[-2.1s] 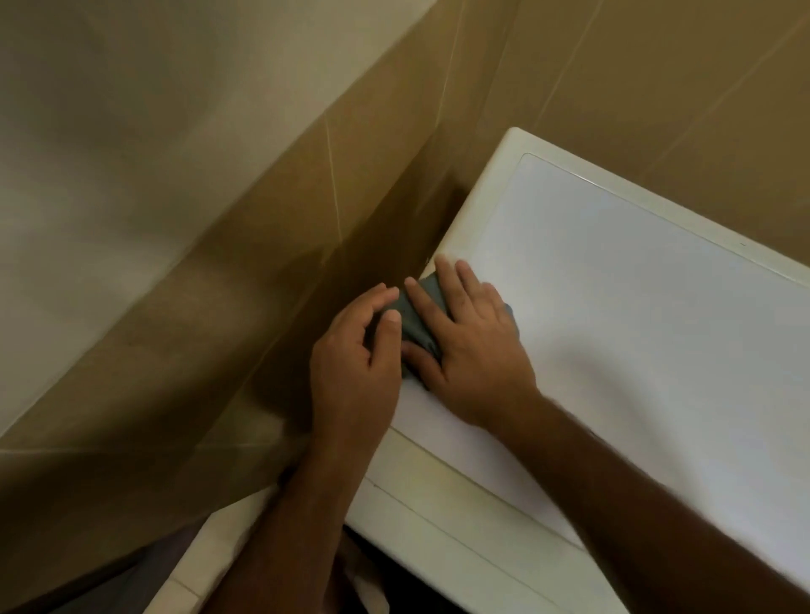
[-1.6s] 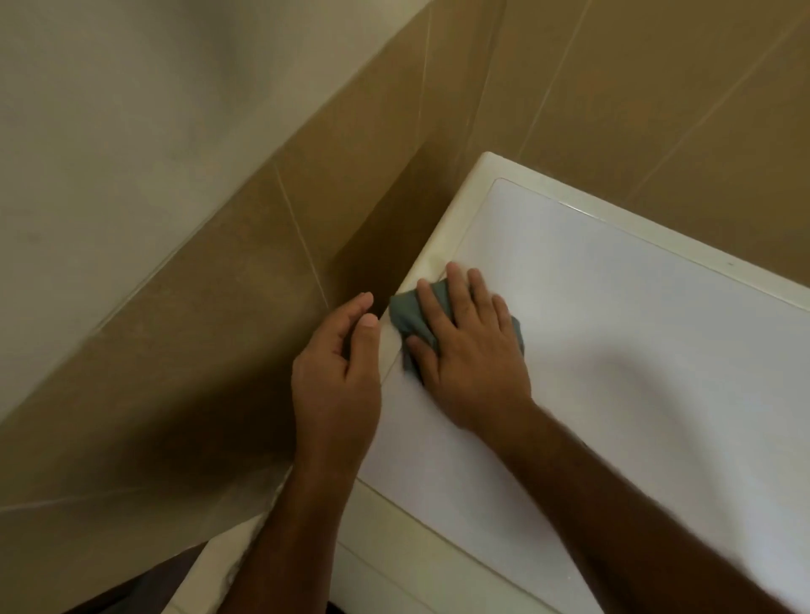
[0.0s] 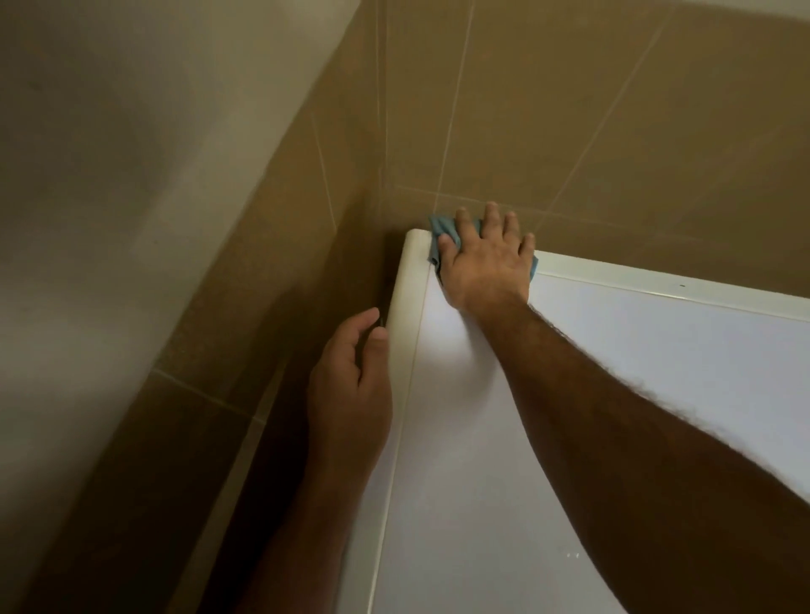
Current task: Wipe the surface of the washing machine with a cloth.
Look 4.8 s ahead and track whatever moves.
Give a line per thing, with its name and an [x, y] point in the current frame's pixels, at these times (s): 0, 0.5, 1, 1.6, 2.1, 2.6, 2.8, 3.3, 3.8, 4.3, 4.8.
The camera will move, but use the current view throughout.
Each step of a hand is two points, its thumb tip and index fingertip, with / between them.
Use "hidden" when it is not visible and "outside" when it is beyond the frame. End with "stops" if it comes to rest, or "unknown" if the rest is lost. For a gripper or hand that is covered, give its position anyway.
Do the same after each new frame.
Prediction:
teal cleaning cloth: [478, 253] [530, 324] [487, 273] [537, 271] [473, 320] [510, 331] [471, 372] [515, 427] [459, 562] [464, 534] outside
left hand: [377, 330]/[375, 303] [415, 273]/[412, 255] [438, 285]/[437, 269] [442, 288]/[430, 264] [423, 274]/[419, 249] [411, 272]/[405, 250] [420, 275]/[418, 254] [400, 443]/[415, 392] [375, 461]/[396, 410] [392, 459]/[405, 430] [411, 461]/[417, 434]
right hand: [446, 234]/[466, 207] [495, 319]/[518, 275] [444, 263]/[471, 226] [499, 246]/[530, 220] [411, 329]/[430, 271] [468, 319]/[493, 277] [408, 364]/[427, 313] [468, 420]/[493, 363] [387, 581]/[406, 486] [390, 525]/[428, 452] outside

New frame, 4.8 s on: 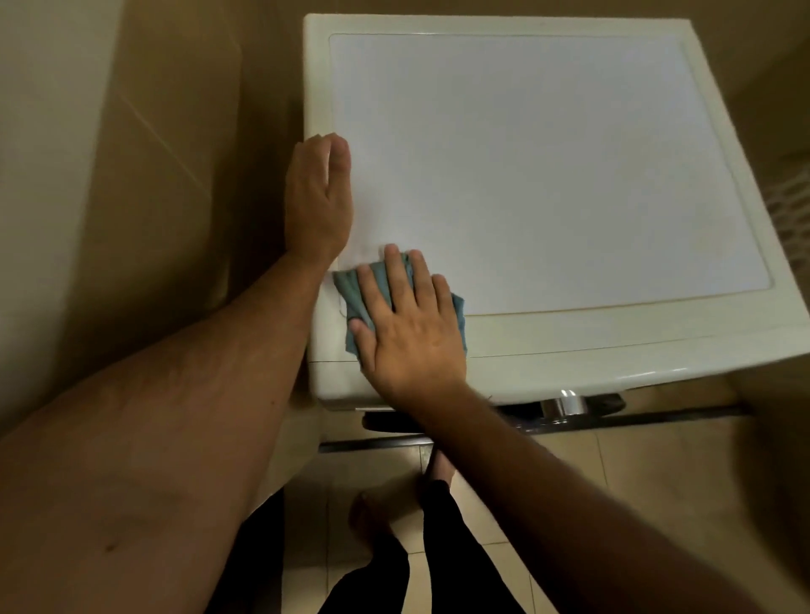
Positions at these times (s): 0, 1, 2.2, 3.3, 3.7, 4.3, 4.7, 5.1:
teal cleaning cloth: [397, 306] [482, 299] [472, 148] [421, 88] [486, 64] [393, 32] [507, 34] [485, 60]
left hand: [336, 146]/[343, 152] [385, 169]/[364, 152] [394, 172]/[364, 154] [372, 29]/[364, 22] [374, 26]/[359, 30] [372, 34]/[347, 11] [378, 34]/[356, 18] [387, 45]/[367, 32]
right hand: [360, 317]/[372, 267] [449, 303]/[464, 253] [434, 141]/[453, 103] [383, 86]/[398, 49] [450, 52]/[482, 20] [360, 23]/[367, 8] [477, 12]/outside [461, 58]/[470, 22]

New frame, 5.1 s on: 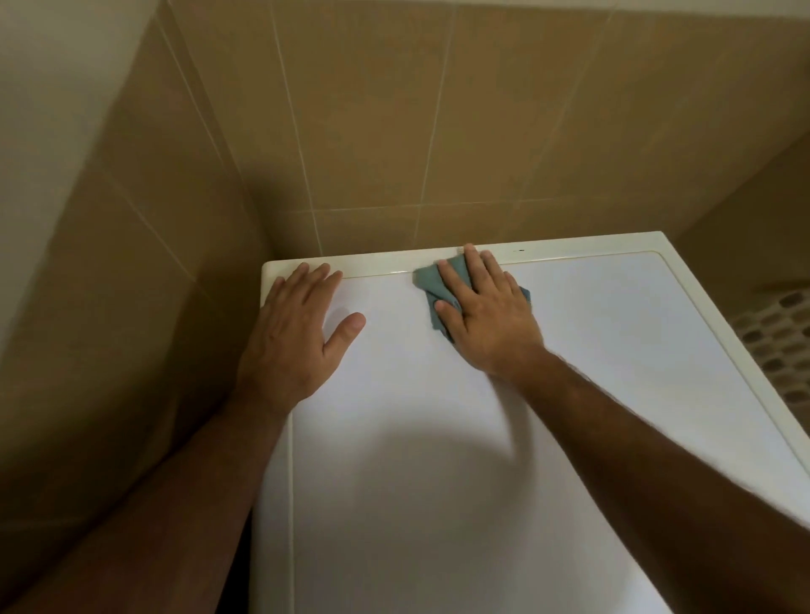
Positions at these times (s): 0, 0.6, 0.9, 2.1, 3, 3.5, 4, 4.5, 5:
teal cleaning cloth: [468, 297] [477, 270] [513, 320] [495, 294] [496, 388] [485, 400] [520, 447] [581, 538] outside
left hand: [358, 314]/[335, 280] [352, 301]/[325, 266] [363, 308]/[331, 278] [488, 300]/[473, 271] [420, 387]/[410, 346] [436, 416]/[423, 382] [452, 513]/[437, 468] outside/[445, 572] outside
right hand: [442, 299]/[447, 259] [438, 268]/[454, 230] [487, 329]/[485, 281] [455, 309]/[455, 260] [464, 390]/[471, 340] [444, 396]/[465, 345] [467, 441]/[510, 382] [539, 552]/[548, 472] outside/[503, 586]

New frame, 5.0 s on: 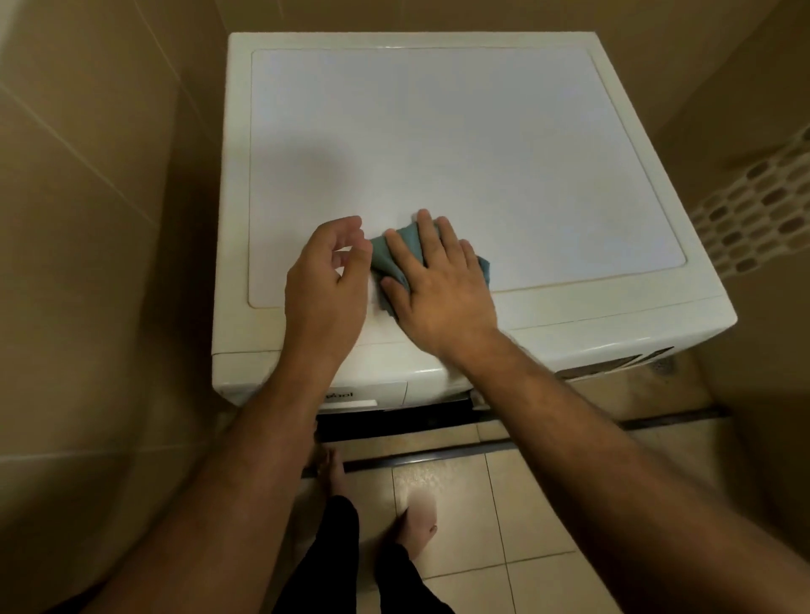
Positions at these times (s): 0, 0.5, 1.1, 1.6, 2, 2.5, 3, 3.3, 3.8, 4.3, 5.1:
teal cleaning cloth: [425, 268] [405, 295] [455, 345] [462, 288] [530, 308] [495, 258] [506, 223] [493, 226] [496, 169] [514, 145] [461, 64]
left hand: [362, 235]/[358, 218] [321, 271]/[324, 254] [331, 299]/[342, 282] [391, 280]/[399, 264] [434, 253]/[441, 239] [461, 240]/[466, 226] [462, 221]/[463, 197] [452, 176]/[455, 148] [464, 180]/[460, 156] [467, 127]/[466, 107] [475, 78]/[466, 63]
right hand: [390, 276]/[398, 232] [364, 283]/[393, 240] [422, 345]/[445, 300] [424, 270]/[450, 230] [501, 300]/[511, 265] [451, 249]/[472, 205] [470, 200]/[496, 166] [456, 225]/[470, 184] [460, 153]/[489, 120] [478, 144]/[489, 105] [432, 54]/[428, 28]

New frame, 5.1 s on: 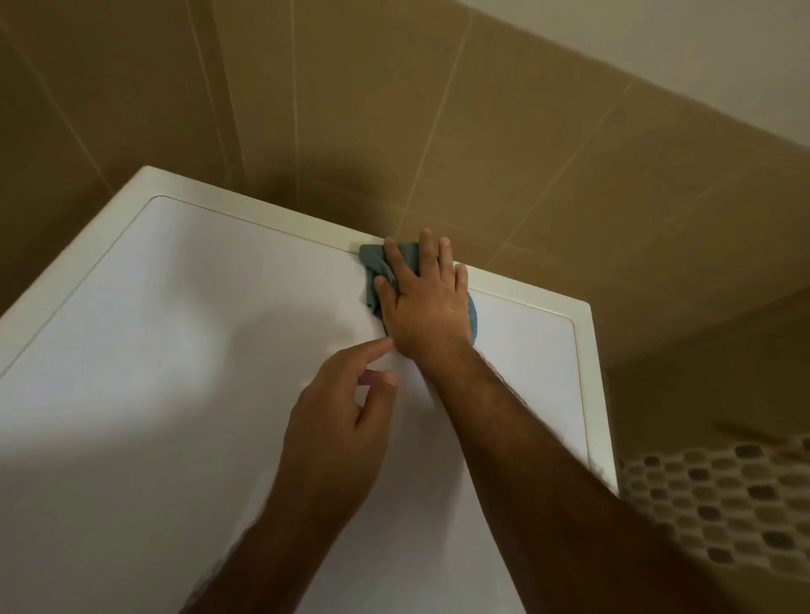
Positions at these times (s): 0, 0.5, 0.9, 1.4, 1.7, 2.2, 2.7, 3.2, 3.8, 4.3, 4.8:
teal cleaning cloth: [415, 294] [477, 287] [540, 312] [569, 334] [546, 368] [557, 453] [504, 481] [511, 454] [550, 557] outside [372, 578]
left hand: [386, 368]/[389, 334] [469, 343]/[465, 311] [509, 365]/[506, 331] [505, 393]/[507, 358] [496, 419]/[503, 384] [454, 455]/[473, 423] [452, 466]/[469, 439] [419, 514]/[435, 476] [363, 581]/[392, 553] outside/[342, 589] outside
right hand: [380, 275]/[391, 239] [450, 268]/[460, 240] [520, 287]/[533, 259] [559, 326]/[598, 309] [522, 345]/[552, 317] [526, 425]/[567, 394] [459, 464]/[500, 412] [477, 418]/[527, 387] [519, 512]/[574, 483] outside/[427, 557] [305, 561]/[382, 495]

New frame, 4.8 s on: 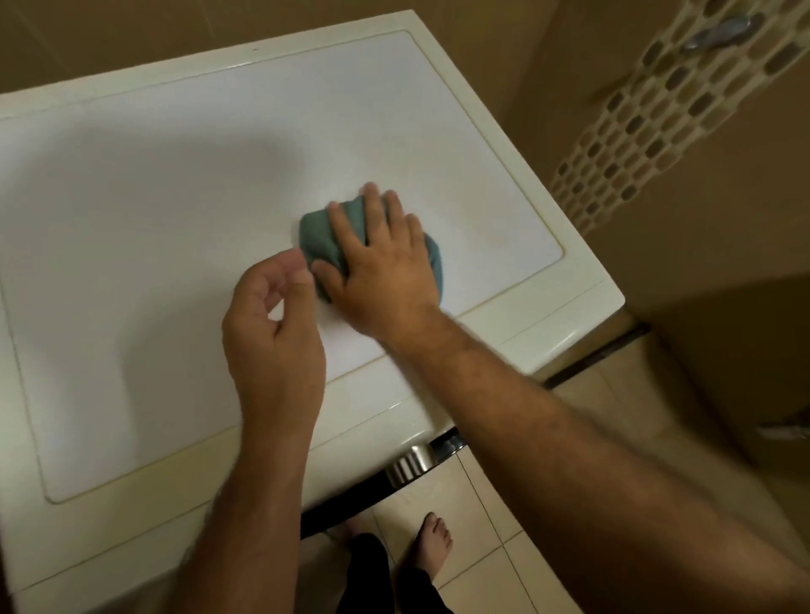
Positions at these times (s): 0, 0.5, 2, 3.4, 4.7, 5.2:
teal cleaning cloth: [367, 251] [456, 285] [456, 90] [561, 246] [324, 442] [453, 365]
left hand: [296, 271]/[300, 252] [362, 280]/[370, 261] [456, 143]/[456, 133] [528, 227]/[525, 205] [211, 448]/[229, 422] [386, 431]/[404, 403]
right hand: [318, 263]/[339, 205] [427, 306]/[435, 240] [444, 73]/[460, 90] [545, 241]/[568, 199] [256, 475]/[269, 407] [425, 370]/[433, 320]

